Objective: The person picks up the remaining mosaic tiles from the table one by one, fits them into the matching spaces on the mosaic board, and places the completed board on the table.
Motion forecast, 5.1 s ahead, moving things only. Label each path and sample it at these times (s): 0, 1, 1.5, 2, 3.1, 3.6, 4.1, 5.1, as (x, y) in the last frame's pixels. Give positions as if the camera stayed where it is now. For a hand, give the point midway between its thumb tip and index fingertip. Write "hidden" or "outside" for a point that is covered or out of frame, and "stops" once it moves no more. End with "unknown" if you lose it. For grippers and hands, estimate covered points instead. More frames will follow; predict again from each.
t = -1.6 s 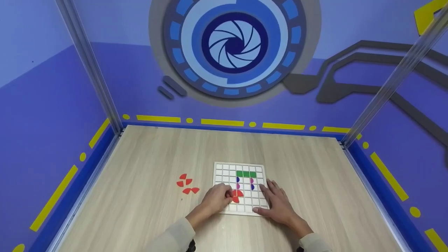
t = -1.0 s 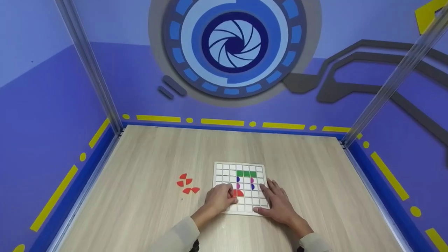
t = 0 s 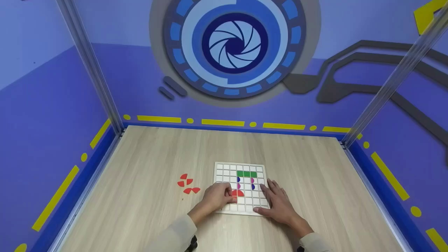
red quarter-circle tile: (184, 176) (184, 176) (185, 175) (188, 174) (233, 189) (238, 194) (242, 198) (242, 200)
left hand: (236, 199) (190, 175) (188, 178) (191, 177) (235, 191) (242, 198) (244, 201) (245, 201)

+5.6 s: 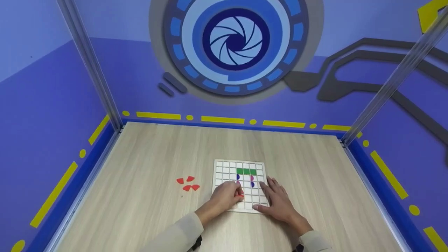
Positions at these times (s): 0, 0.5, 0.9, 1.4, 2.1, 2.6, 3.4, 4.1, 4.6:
left hand: (244, 198) (243, 198) (242, 198) (243, 198) (212, 179) (193, 175) (194, 180) (194, 179) (199, 176)

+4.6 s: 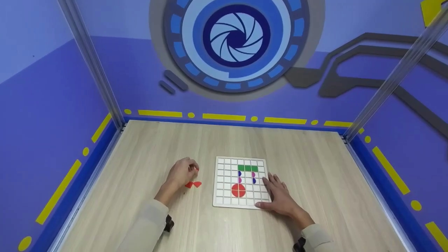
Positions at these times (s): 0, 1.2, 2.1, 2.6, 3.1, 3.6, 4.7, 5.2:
red quarter-circle tile: (196, 170) (238, 175) (248, 182) (250, 185) stops
left hand: (200, 173) (241, 175) (250, 184) (251, 185) (252, 187) stops

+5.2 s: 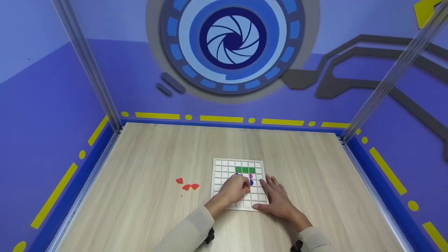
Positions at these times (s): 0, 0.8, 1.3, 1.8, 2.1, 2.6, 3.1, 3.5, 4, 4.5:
red quarter-circle tile: (179, 181) (179, 181) (179, 181) (180, 180) (181, 180) (203, 176) (225, 177) (239, 183) (252, 188) (254, 190)
left hand: (251, 189) (197, 174) (184, 180) (185, 182) (185, 181) (204, 177) (229, 179) (242, 184) (256, 188) (258, 190)

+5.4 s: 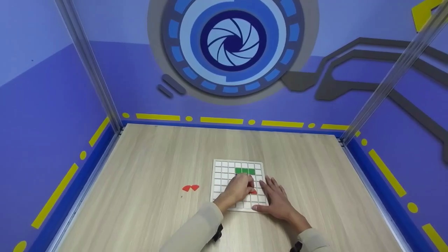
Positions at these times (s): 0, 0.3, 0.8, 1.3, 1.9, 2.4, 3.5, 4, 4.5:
red quarter-circle tile: (195, 187) (195, 187) (195, 187) (195, 187) (195, 187) (195, 187) (199, 179) (219, 179) (233, 183)
left hand: (255, 192) (255, 192) (256, 192) (252, 186) (212, 178) (200, 183) (204, 183) (223, 181) (238, 185)

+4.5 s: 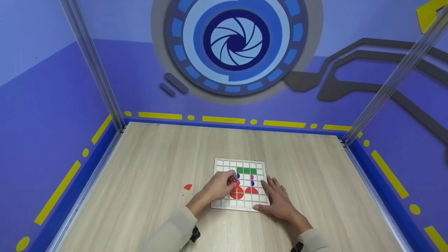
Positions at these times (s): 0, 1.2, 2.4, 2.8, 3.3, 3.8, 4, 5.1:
red quarter-circle tile: (234, 182) (249, 197) stops
left hand: (239, 185) (252, 196) (252, 197) (228, 186) (197, 179) (191, 187) stops

